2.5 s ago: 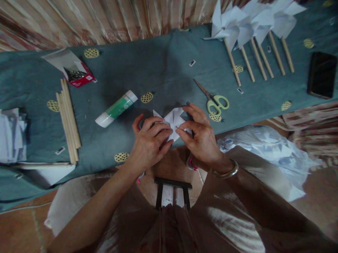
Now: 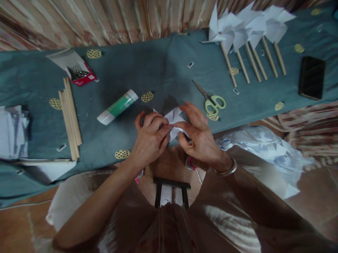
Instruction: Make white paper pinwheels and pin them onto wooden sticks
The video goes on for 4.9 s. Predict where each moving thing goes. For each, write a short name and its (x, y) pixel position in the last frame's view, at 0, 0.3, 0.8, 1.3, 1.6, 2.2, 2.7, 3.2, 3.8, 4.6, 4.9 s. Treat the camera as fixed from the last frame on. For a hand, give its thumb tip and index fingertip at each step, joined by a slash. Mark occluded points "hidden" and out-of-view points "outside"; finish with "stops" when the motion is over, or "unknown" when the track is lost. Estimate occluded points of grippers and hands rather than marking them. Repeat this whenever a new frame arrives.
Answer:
white paper pinwheel: (173, 122) (171, 122) (167, 126) (163, 123) (163, 119) (153, 119) (132, 123) (126, 127) (128, 112) (131, 106) (126, 106)
left hand: (168, 134)/(176, 129) (168, 134)/(175, 129) (158, 127)/(164, 121) (153, 132)/(153, 122) (144, 122)/(153, 122) (134, 112)/(152, 118) (135, 130)/(133, 114) (134, 134)/(132, 119) (129, 120)/(123, 107) (130, 113)/(122, 100) (128, 115)/(119, 101)
right hand: (180, 134)/(170, 129) (183, 135)/(170, 128) (179, 135)/(171, 128) (173, 127)/(169, 128) (171, 124)/(168, 125) (164, 128)/(158, 126) (138, 157)/(133, 131) (144, 149)/(132, 133) (156, 110)/(161, 79) (130, 113)/(142, 91) (125, 112)/(141, 90)

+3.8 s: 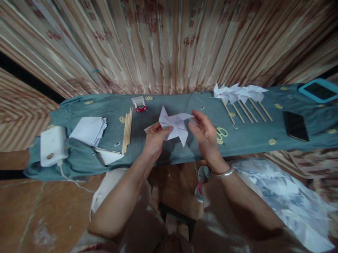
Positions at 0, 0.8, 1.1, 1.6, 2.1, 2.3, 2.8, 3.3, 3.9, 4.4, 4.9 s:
white paper pinwheel: (174, 124) (174, 123) (172, 122) (143, 111) (109, 104) (111, 104) (120, 105) (119, 105) (133, 107) (162, 116) (171, 117)
small metal thumbtack: hidden hidden hidden hidden hidden hidden hidden hidden (165, 114) (178, 118) (191, 123)
left hand: (175, 128)/(170, 122) (175, 125)/(170, 119) (173, 126)/(169, 120) (145, 113)/(138, 111) (114, 107)/(108, 106) (114, 106)/(108, 106) (121, 107)/(116, 109) (121, 108)/(116, 109) (137, 110)/(129, 110) (165, 117)/(160, 113) (173, 119)/(168, 115)
right hand: (189, 124)/(191, 112) (174, 125)/(180, 117) (172, 124)/(179, 116) (172, 125)/(172, 125) (147, 109)/(144, 110) (139, 105)/(140, 107) (138, 103)/(138, 102) (135, 103)/(135, 106) (168, 108)/(168, 111) (187, 119)/(187, 120) (195, 120)/(195, 122)

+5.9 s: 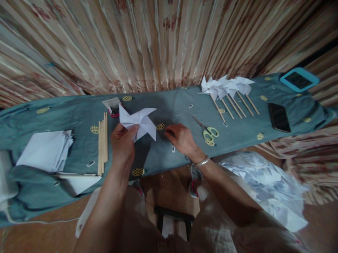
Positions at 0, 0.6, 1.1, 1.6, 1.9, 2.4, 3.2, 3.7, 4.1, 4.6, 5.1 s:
white paper pinwheel: (138, 122) (147, 128) (157, 131) (158, 133) (161, 133) (166, 136) (165, 136) (165, 136) (165, 137) (165, 137) (166, 140)
left hand: (140, 125)/(134, 123) (148, 130)/(143, 125) (157, 134)/(152, 128) (159, 135)/(153, 128) (162, 136)/(157, 129) (168, 139)/(163, 132) (168, 139)/(162, 131) (168, 140)/(164, 133) (168, 140)/(164, 132) (168, 139)/(163, 132) (169, 142)/(165, 135)
right hand: (166, 133)/(164, 132) (175, 137)/(172, 138) (172, 134)/(173, 136) (179, 137)/(176, 140) (184, 136)/(182, 137) (169, 141)/(169, 141) (169, 140)/(169, 141) (168, 141)/(170, 142) (167, 141)/(169, 142) (167, 140)/(170, 139) (168, 143)/(174, 122)

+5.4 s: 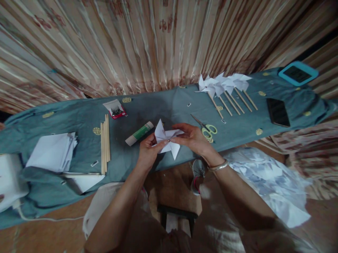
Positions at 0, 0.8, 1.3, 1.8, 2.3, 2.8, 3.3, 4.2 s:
left hand: (170, 141)/(166, 135) (174, 145)/(171, 142) (173, 146)/(171, 145) (174, 144)/(171, 143) (174, 145)/(171, 145) (176, 147)/(170, 145) (174, 145)/(170, 145) (172, 145)/(169, 144)
right hand: (171, 140)/(171, 128) (173, 146)/(171, 142) (172, 147)/(172, 145) stops

